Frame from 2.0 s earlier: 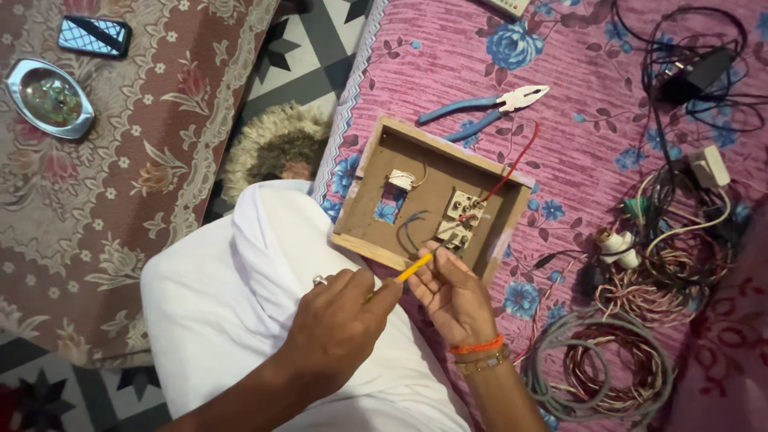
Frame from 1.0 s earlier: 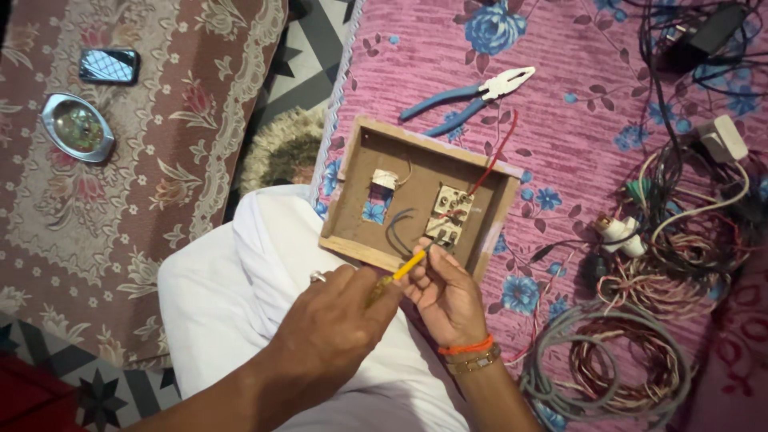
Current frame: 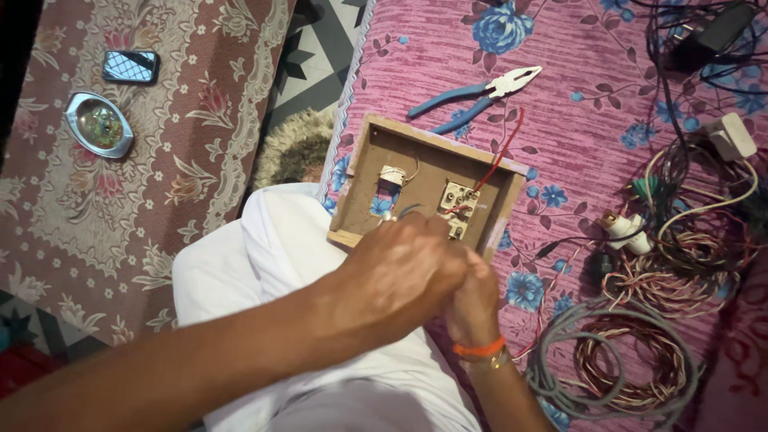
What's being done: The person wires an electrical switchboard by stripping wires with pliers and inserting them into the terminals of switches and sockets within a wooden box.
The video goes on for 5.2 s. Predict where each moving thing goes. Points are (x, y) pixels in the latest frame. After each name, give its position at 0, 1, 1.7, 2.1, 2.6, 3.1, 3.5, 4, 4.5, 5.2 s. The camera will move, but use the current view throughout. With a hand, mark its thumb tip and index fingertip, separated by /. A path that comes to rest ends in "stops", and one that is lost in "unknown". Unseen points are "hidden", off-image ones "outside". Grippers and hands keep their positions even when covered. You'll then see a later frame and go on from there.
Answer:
yellow screwdriver: hidden hidden hidden (468, 188) (532, 206) (507, 202) stops
short dark grey wire: (404, 212) hidden hidden hidden (413, 237) (420, 246) (428, 245) stops
left hand: (447, 279)/(436, 269) (467, 204)/(460, 198) (467, 211)/(469, 195) (475, 193)/(459, 156) (407, 212)/(405, 202) (414, 214)/(421, 202) (429, 208)/(442, 203) (432, 209)/(440, 210) stops
right hand: (449, 252)/(438, 242) (464, 214)/(454, 212) (453, 214)/(449, 204) (474, 216)/(461, 205) (529, 233)/(531, 220) (502, 244)/(530, 217) (466, 245)/(512, 212) (450, 246)/(511, 212) (451, 243)/(512, 214) (456, 242)/(515, 215)

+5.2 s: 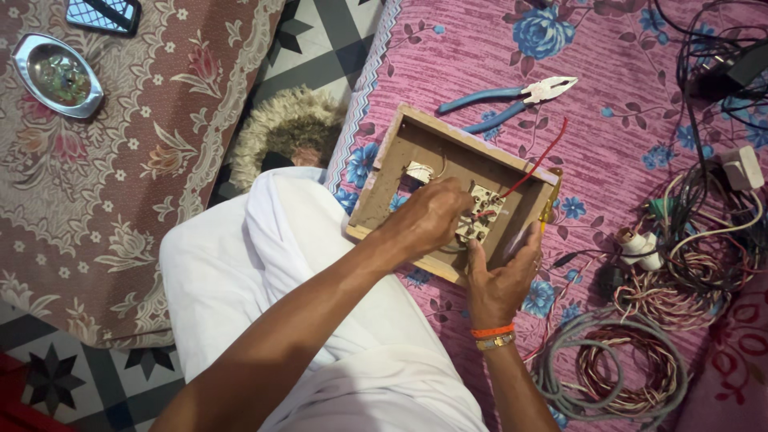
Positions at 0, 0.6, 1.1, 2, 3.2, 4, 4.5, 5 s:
short dark grey wire: (452, 248) (452, 249) (454, 249) (456, 246) (458, 251) hidden hidden (468, 243)
left hand: (453, 209)/(463, 212) (456, 214)/(473, 213) (454, 215)/(468, 213) (460, 224)/(472, 215) (467, 237)/(477, 224) (464, 210)/(475, 206) stops
right hand: (471, 243)/(538, 223) (470, 242)/(539, 224) (472, 241)/(540, 224) (473, 244)/(541, 225) (478, 244)/(520, 224) (484, 242)/(489, 225) (483, 241)/(490, 225) (496, 241)/(510, 216)

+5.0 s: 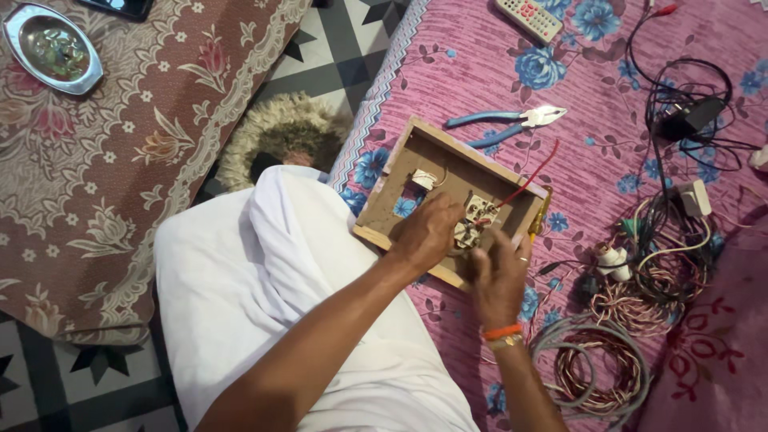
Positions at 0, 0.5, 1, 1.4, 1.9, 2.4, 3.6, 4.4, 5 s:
yellow screwdriver: (536, 224) (546, 225) (571, 191) (545, 187) (544, 189) (552, 194) (555, 191) (554, 194) (555, 201)
left hand: (450, 223)/(459, 219) (447, 223)/(451, 217) (588, 206)/(626, 154) (545, 191)/(541, 169) (545, 196)/(542, 173) (551, 199)/(546, 179) (551, 200)/(549, 178) (552, 201)/(547, 181) (552, 209)/(554, 192)
right hand: (477, 252)/(492, 230) (533, 242)/(544, 238) (522, 224)/(524, 222) (508, 220)/(512, 216) (506, 223)/(510, 222) (514, 225)/(515, 219) (512, 218)/(516, 217) (514, 223)/(516, 220) (514, 218)/(517, 224)

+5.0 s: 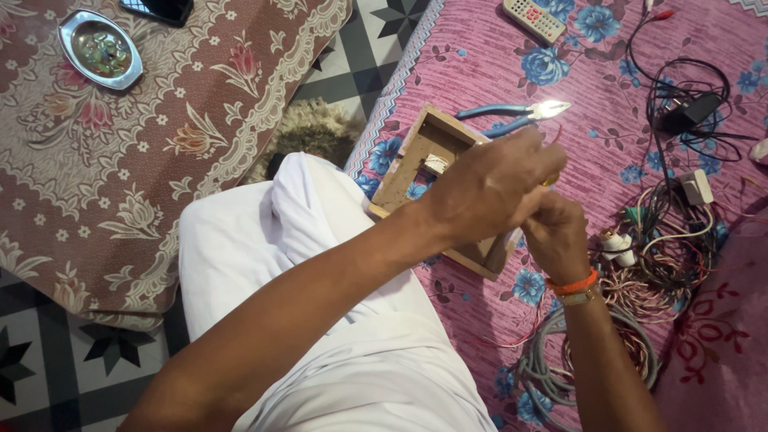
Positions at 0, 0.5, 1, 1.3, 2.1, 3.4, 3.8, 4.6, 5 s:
yellow screwdriver: (546, 182) hidden hidden hidden (466, 192) (388, 208) stops
left hand: (544, 190)/(544, 171) (556, 215)/(562, 202) (552, 220)/(556, 208) (558, 231)/(558, 213) (476, 206)/(490, 161) (454, 236)/(459, 226) (454, 223)/(455, 219) (457, 230)/(446, 235) (452, 220)/(451, 219)
right hand: (510, 212)/(512, 217) (495, 211)/(509, 193) (498, 215)/(505, 208) (501, 215)/(513, 205) (483, 244)/(493, 219) (453, 244)/(473, 226) (461, 248)/(478, 223) (462, 241)/(476, 228) (483, 259)/(496, 239)

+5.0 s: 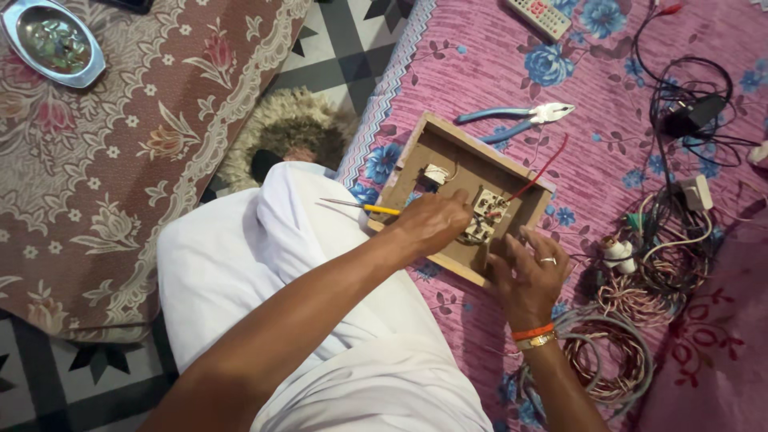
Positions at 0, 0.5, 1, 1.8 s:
yellow screwdriver: (388, 211) (467, 212) (452, 231) (464, 290)
short dark grey wire: (466, 235) (466, 227) (467, 213) (467, 213)
left hand: (458, 218)/(457, 216) (480, 216)/(479, 190) (492, 250)/(469, 223) (483, 355)/(475, 332)
right hand: (490, 257)/(505, 238) (486, 248)/(499, 234) (488, 266)/(502, 251) (465, 280)/(473, 255)

